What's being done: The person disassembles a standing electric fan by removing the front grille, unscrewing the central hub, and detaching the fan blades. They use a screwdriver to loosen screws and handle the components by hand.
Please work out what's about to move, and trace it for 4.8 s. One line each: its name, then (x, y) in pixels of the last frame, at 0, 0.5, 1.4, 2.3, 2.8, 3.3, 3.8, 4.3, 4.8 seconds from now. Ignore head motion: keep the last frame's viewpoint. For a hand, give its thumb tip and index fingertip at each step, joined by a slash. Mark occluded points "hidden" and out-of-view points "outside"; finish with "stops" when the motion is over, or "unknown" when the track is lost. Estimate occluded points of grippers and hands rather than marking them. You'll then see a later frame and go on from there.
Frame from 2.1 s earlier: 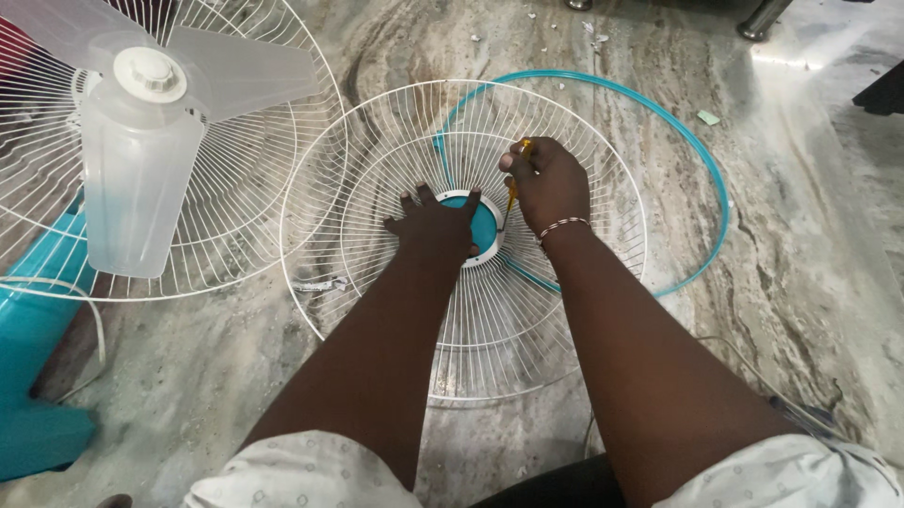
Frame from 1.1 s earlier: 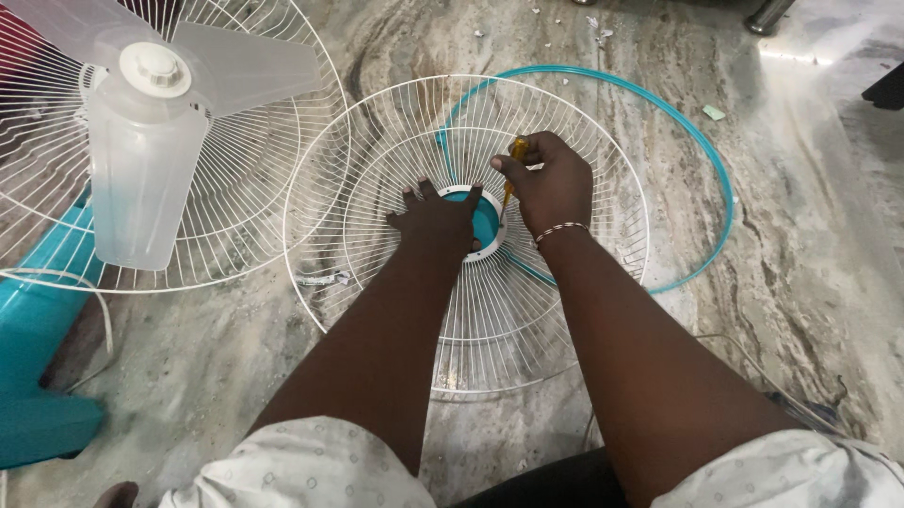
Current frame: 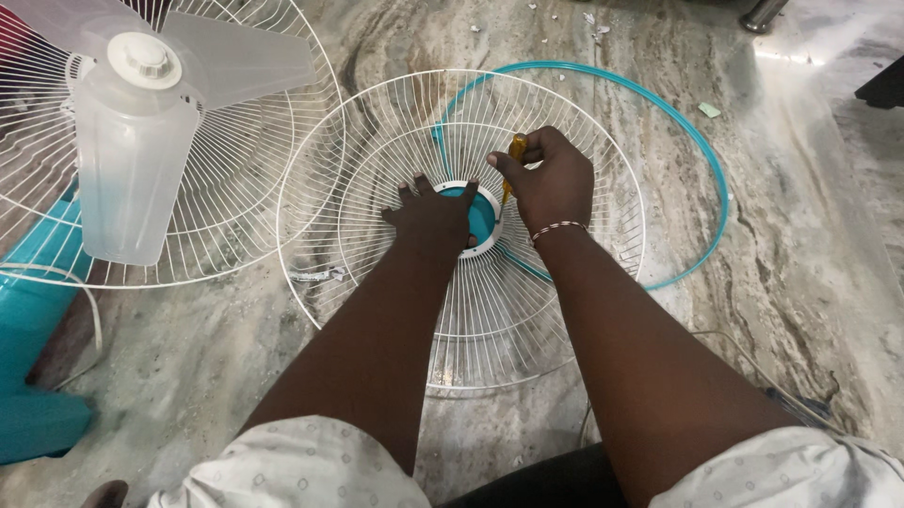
yellow-handled screwdriver: (508, 176) (508, 176) (517, 179) (511, 171) (514, 165) (516, 163) (518, 159) (497, 211) hidden
right hand: (490, 162)/(520, 153) (489, 165)/(520, 158) (513, 166)/(514, 134) (494, 173)/(505, 136) (502, 169)/(495, 132) (500, 164)/(499, 132) (499, 165)/(497, 129) (500, 180)/(497, 168) (497, 223)/(512, 221)

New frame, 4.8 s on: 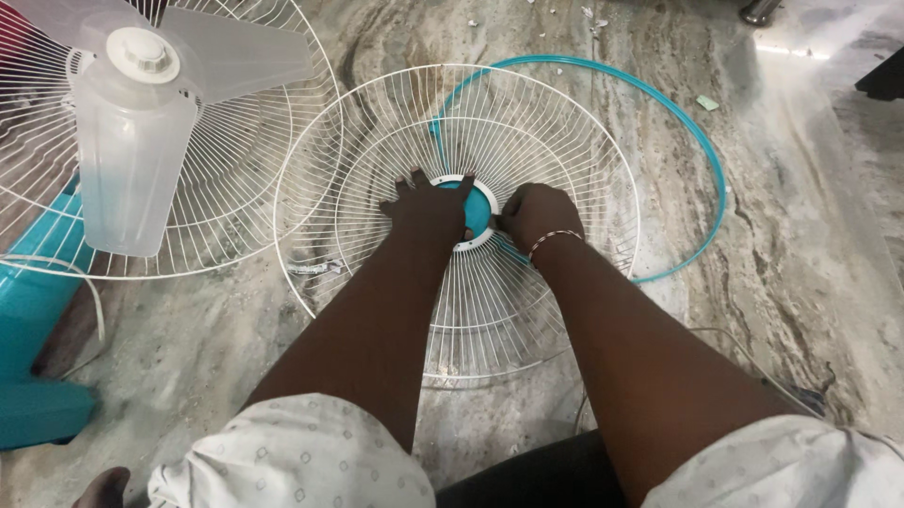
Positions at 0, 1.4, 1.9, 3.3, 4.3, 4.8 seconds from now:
translucent three-blade fan rotor: (140, 76) (140, 76) (140, 76) (140, 76) (87, 91) (116, 99)
left hand: (474, 242)/(471, 174) (469, 244)/(468, 178) (448, 217)/(444, 179) (24, 219)/outside (115, 109)/outside (155, 153)/(113, 46)
right hand: (497, 219)/(511, 218) (481, 217)/(493, 214) (471, 203)/(475, 200) (297, 172)/(310, 156) (116, 89)/(145, 33) (126, 119)/(174, 58)

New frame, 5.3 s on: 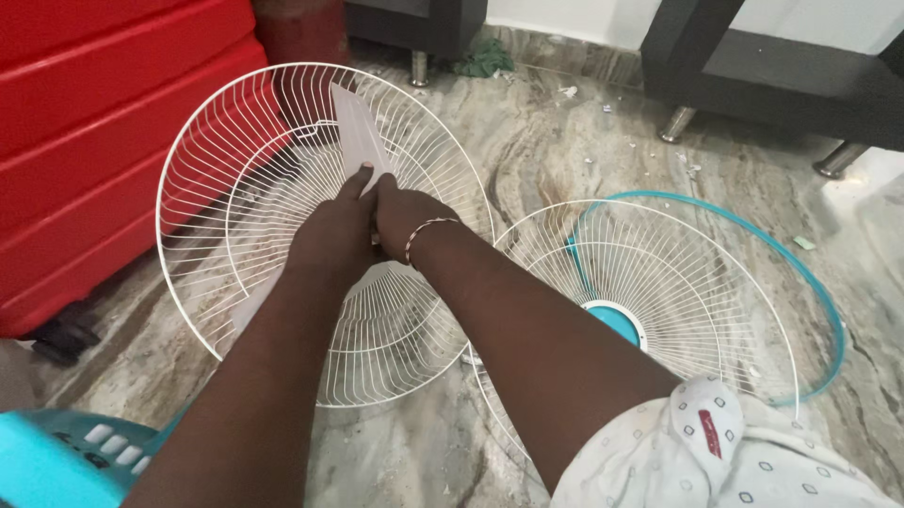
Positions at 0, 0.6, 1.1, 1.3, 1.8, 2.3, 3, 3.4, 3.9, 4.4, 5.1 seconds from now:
translucent three-blade fan rotor: (364, 219) (375, 221) (371, 226) (372, 228) (378, 227) (374, 233) (371, 230) (370, 226) (376, 222) (379, 223) (381, 234)
white blade locking knob: hidden (390, 216) (383, 216) (382, 219) (390, 220) (384, 220) (379, 222) (384, 220) (390, 216) (390, 219) (389, 237)
left hand: (393, 258)/(386, 184) (381, 238)/(383, 186) (388, 256)/(381, 189) (382, 244)/(382, 185) (384, 266)/(386, 190) (388, 275)/(386, 189) (373, 268)/(389, 191) (375, 269)/(387, 189) (380, 263)/(388, 188) (387, 243)/(380, 210) (380, 258)/(388, 208)
right hand: (378, 230)/(390, 200) (376, 220)/(417, 218) (374, 225)/(406, 226) (373, 228)/(409, 230) (372, 212)/(407, 243) (375, 225)/(418, 232) (381, 209)/(401, 258) (379, 209)/(402, 259) (379, 216)/(422, 243) (408, 233)/(410, 193) (359, 273)/(393, 213)

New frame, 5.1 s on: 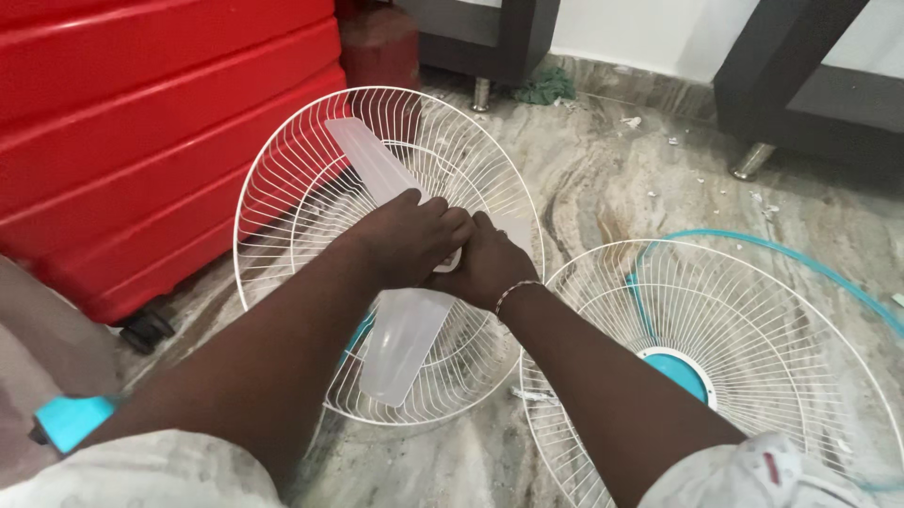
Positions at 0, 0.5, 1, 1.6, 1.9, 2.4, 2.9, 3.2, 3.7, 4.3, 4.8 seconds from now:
translucent three-blade fan rotor: (441, 254) (439, 246) (431, 249) (434, 248) (422, 245) (420, 244) (420, 242) (424, 244) (424, 241) (421, 234) (414, 239)
white blade locking knob: (449, 258) hidden hidden (441, 241) (431, 237) (428, 238) (428, 234) (433, 237) (430, 236) hidden hidden
left hand: (438, 278)/(451, 229) (432, 260)/(422, 251) (426, 269)/(420, 254) (447, 259)/(422, 238) (426, 268)/(400, 223) (447, 289)/(423, 197) (443, 286)/(414, 198) (444, 287)/(414, 201) (451, 287)/(405, 196) (440, 273)/(409, 215) (431, 300)/(416, 190)
right hand: (418, 290)/(453, 234) (432, 301)/(451, 200) (418, 296)/(480, 215) (417, 282)/(484, 228) (423, 235)/(466, 240) (427, 216)/(457, 257) (420, 236)/(454, 241) (435, 251)/(464, 247) (543, 308)/(535, 299) (419, 205)/(449, 210) (424, 216)/(457, 218)

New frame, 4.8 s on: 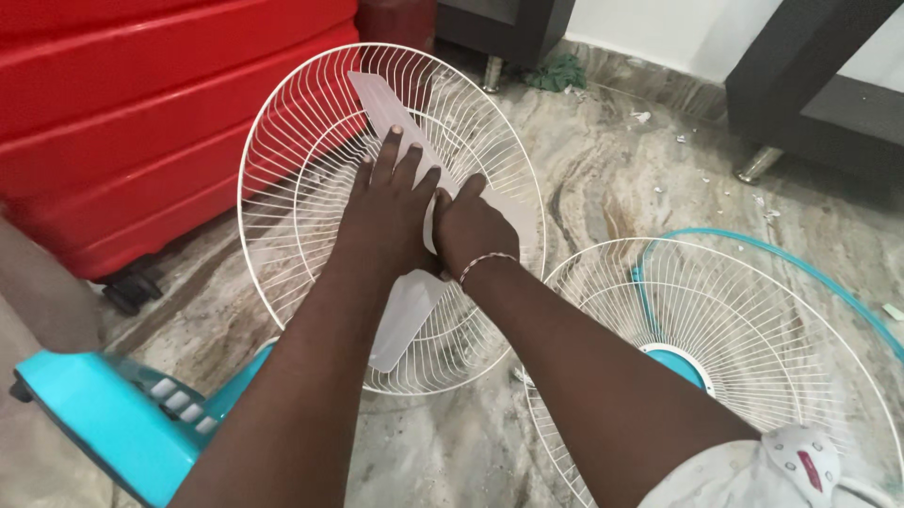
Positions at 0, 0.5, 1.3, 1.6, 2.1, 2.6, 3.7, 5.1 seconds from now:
left hand: (443, 279)/(436, 166) (429, 267)/(441, 175) (426, 268)/(452, 175) (424, 275)/(449, 200) (422, 278)/(458, 174) (427, 271)/(450, 174) (435, 265)/(455, 174) (436, 258)/(454, 179)
right hand: (442, 194)/(473, 198) (437, 195)/(455, 240) (442, 218)/(469, 237) (443, 234)/(464, 250) (462, 238)/(472, 229) (481, 229)/(481, 218) (468, 241)/(473, 242) (466, 217)/(476, 221)

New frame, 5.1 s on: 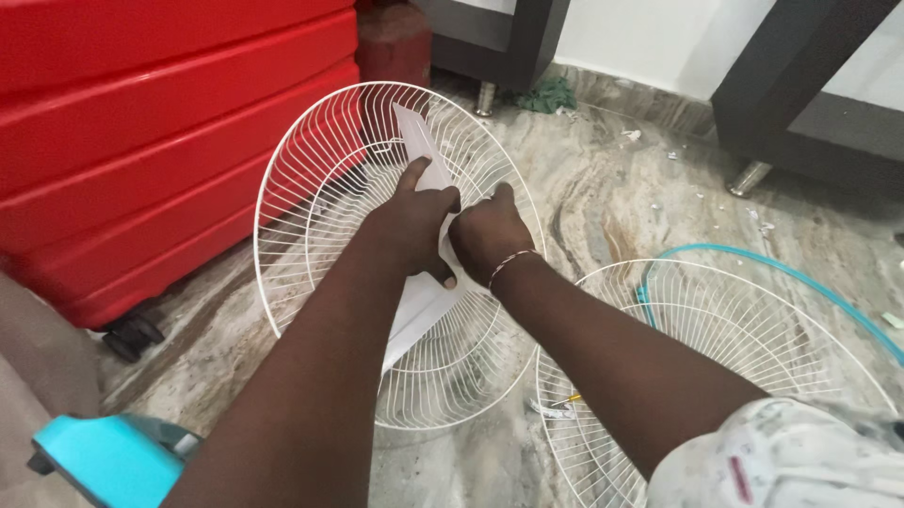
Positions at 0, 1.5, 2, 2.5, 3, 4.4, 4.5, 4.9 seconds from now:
translucent three-blade fan rotor: (445, 237) (438, 242) (432, 237) (440, 235) (436, 245) (419, 253) (417, 251) (433, 256)
white blade locking knob: (463, 226) (452, 236) (450, 226) (455, 231) hidden hidden hidden (441, 248)
left hand: (442, 289)/(456, 211) (437, 287)/(451, 210) (435, 284)/(451, 208) (454, 251)/(448, 221) (458, 254)/(449, 233) (445, 259)/(437, 256) (445, 250)/(419, 253) (424, 329)/(431, 203)
right hand: (468, 246)/(479, 249) (450, 229)/(467, 235) (449, 214)/(464, 253) (468, 215)/(475, 198) (460, 235)/(463, 248) (449, 276)/(450, 289) (462, 263)/(459, 288) (454, 229)/(439, 276)

